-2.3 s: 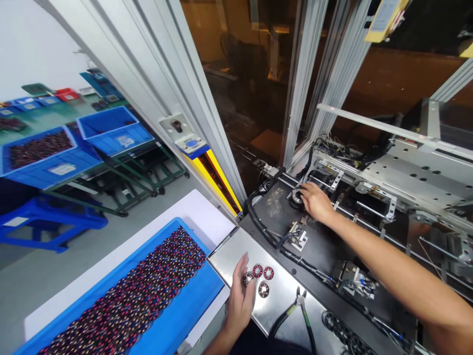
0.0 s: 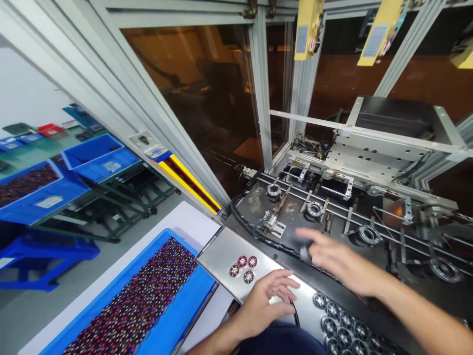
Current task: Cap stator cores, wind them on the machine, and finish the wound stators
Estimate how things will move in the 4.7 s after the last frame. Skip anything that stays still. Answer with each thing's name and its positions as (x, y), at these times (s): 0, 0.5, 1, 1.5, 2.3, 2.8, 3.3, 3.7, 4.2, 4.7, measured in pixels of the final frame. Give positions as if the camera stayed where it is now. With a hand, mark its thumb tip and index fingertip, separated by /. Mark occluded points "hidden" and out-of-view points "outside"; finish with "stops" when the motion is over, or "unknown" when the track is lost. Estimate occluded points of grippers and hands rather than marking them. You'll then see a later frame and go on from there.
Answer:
capped stator core: (306, 253) (312, 209) (312, 209) (312, 208) (316, 211) stops
capped stator core: hidden hidden hidden hidden (323, 351) outside (342, 347) (367, 235) stops
capped stator core: (328, 324) (328, 324) (328, 324) (328, 324) (328, 324) (328, 324) (328, 324) (328, 324) (319, 322) (316, 325)
left hand: (295, 315)/(293, 276) (287, 305)/(288, 286) (287, 310)/(289, 293) (320, 354)/outside outside/(316, 335) outside outside/(333, 342) (318, 354)/(330, 334) (315, 353)/(317, 326) (322, 340)/(319, 326)
right hand: (310, 254)/(306, 264) (310, 212)/(309, 208) (308, 212)/(308, 209) (314, 215)/(311, 208) outside/(322, 333) outside outside (366, 236)/(366, 235) (365, 239)/(363, 237) (365, 235)/(364, 233)

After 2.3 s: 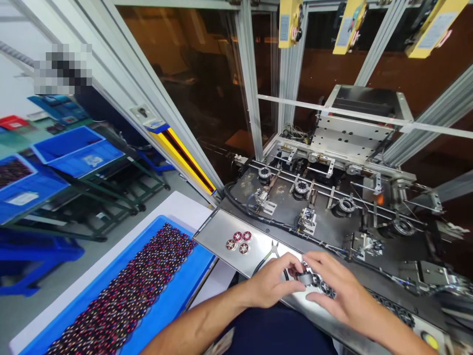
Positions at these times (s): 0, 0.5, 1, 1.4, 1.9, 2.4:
capped stator core: (305, 279) (312, 293) (319, 270) (345, 205) stops
capped stator core: (314, 280) (314, 280) (314, 280) (314, 280) (307, 280) (304, 278)
left hand: (304, 291)/(300, 274) (315, 310)/(316, 288) (311, 292)/(312, 269) (305, 301)/(315, 286) (303, 303)/(305, 283) (308, 289)/(306, 279)
right hand: (313, 292)/(303, 262) (324, 306)/(307, 288) (330, 271)/(327, 289) (344, 205)/(345, 205) (344, 209)/(343, 208) (343, 205)/(343, 204)

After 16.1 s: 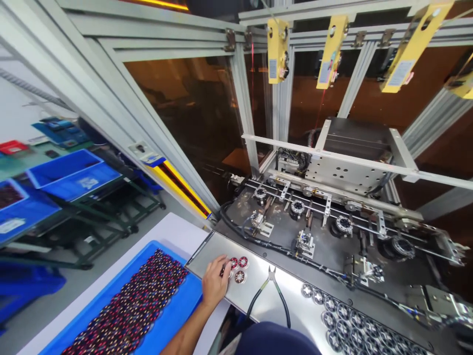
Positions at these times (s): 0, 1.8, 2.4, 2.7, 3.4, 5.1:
left hand: (230, 264)/(230, 261) (204, 273)/(208, 265) (198, 253)/(205, 248) (247, 206)/(247, 197) (259, 207)/(263, 193) (298, 226)/(301, 208)

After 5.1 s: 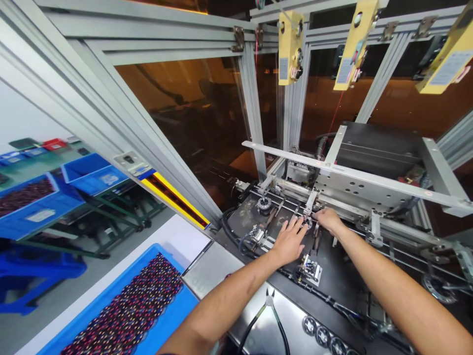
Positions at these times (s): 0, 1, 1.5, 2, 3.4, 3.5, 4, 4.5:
left hand: (303, 247)/(308, 226) (321, 248)/(322, 233) (364, 289)/(363, 259) (369, 288)/(366, 256) (424, 321)/(451, 304) (425, 321)/(451, 304) (423, 316)/(450, 303) (420, 315)/(450, 303)
right hand: (309, 213)/(312, 213) (377, 266)/(377, 260) (364, 251)/(366, 248) unknown

